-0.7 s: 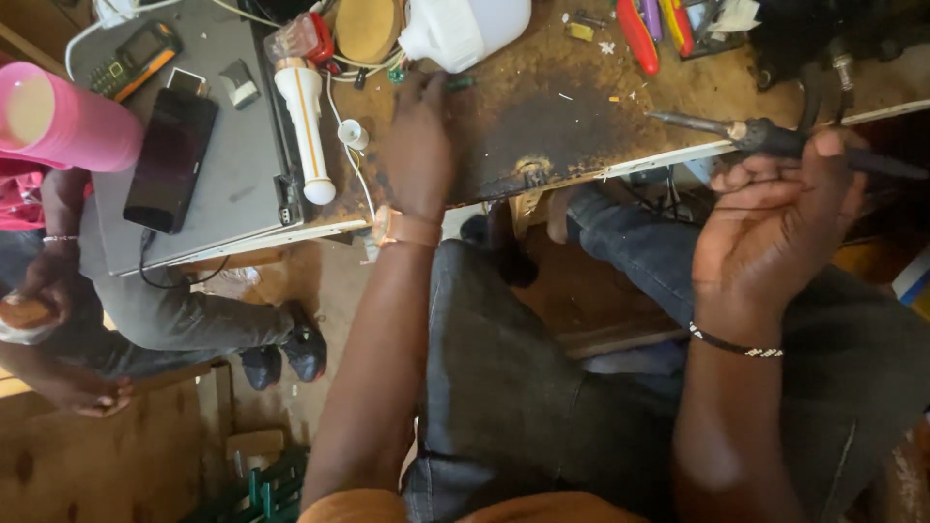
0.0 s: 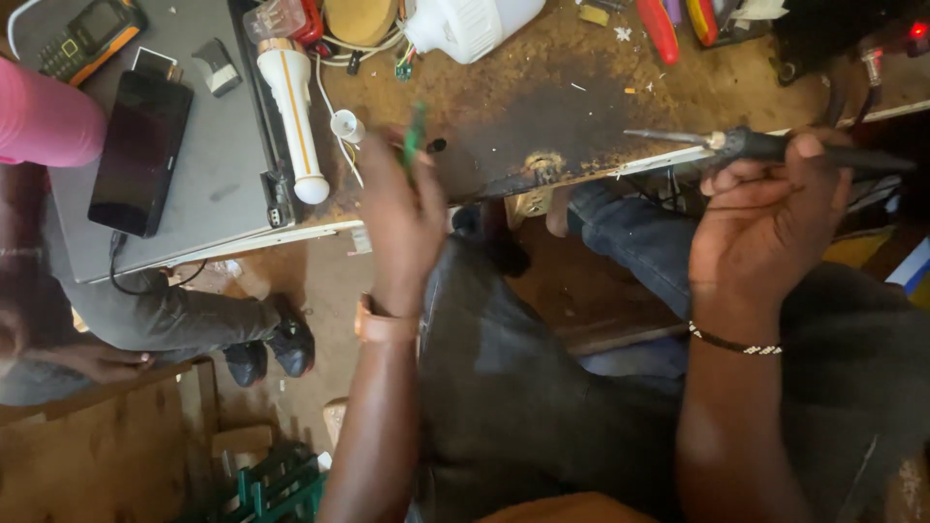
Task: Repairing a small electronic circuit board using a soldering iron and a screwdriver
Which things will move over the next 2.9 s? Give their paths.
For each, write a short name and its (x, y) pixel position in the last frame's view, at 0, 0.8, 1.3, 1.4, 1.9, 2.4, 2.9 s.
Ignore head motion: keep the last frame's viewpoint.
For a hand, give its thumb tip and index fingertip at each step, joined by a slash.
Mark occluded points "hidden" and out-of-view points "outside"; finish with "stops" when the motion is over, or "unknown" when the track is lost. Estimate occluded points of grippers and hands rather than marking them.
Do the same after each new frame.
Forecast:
green screwdriver: (414, 138) (403, 122) (368, 139) (373, 131) (404, 139) (415, 143) (415, 144)
black soldering iron: (770, 147) (645, 141) (596, 141) (592, 141) (577, 143) (574, 144) (576, 153)
left hand: (421, 155)/(408, 142) (409, 139)/(394, 104) (362, 141)/(377, 129) (363, 138)/(379, 127) (435, 142)/(418, 134) (440, 145)/(432, 136) (439, 144)/(431, 135)
right hand: (805, 142)/(804, 155) (673, 127)/(675, 127) (621, 128)/(626, 131) (616, 129)/(621, 132) (599, 132)/(600, 133) (593, 133)/(595, 137) (591, 148)/(600, 144)

